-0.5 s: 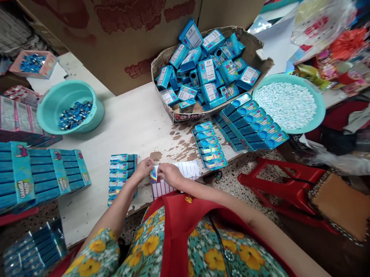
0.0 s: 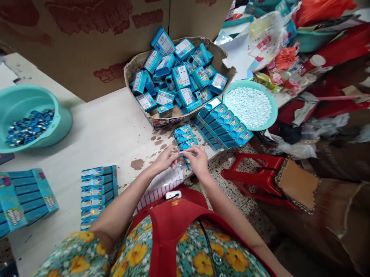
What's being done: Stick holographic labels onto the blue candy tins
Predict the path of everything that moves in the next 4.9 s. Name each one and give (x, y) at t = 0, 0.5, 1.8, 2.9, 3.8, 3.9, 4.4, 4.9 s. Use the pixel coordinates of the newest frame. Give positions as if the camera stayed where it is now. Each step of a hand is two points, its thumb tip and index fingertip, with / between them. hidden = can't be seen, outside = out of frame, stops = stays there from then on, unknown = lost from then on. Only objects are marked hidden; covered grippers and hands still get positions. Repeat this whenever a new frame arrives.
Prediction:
holographic label sheet: (160, 187) (160, 187) (160, 187) (160, 187) (160, 187) (160, 187) (162, 188) (164, 205)
small holographic label: (181, 154) (187, 144) stops
small holographic label: hidden hidden (133, 186) (183, 137) (184, 137) stops
left hand: (180, 156)/(180, 155) (184, 147)/(180, 146) (129, 184)/(126, 175) (179, 139)/(178, 136) unknown
right hand: (185, 151)/(185, 152) (191, 142)/(196, 138) (137, 189)/(131, 185) (188, 135)/(188, 135) (190, 133)/(191, 130) (190, 133)/(192, 131) (196, 184)/(195, 178) (233, 234)/(201, 215)

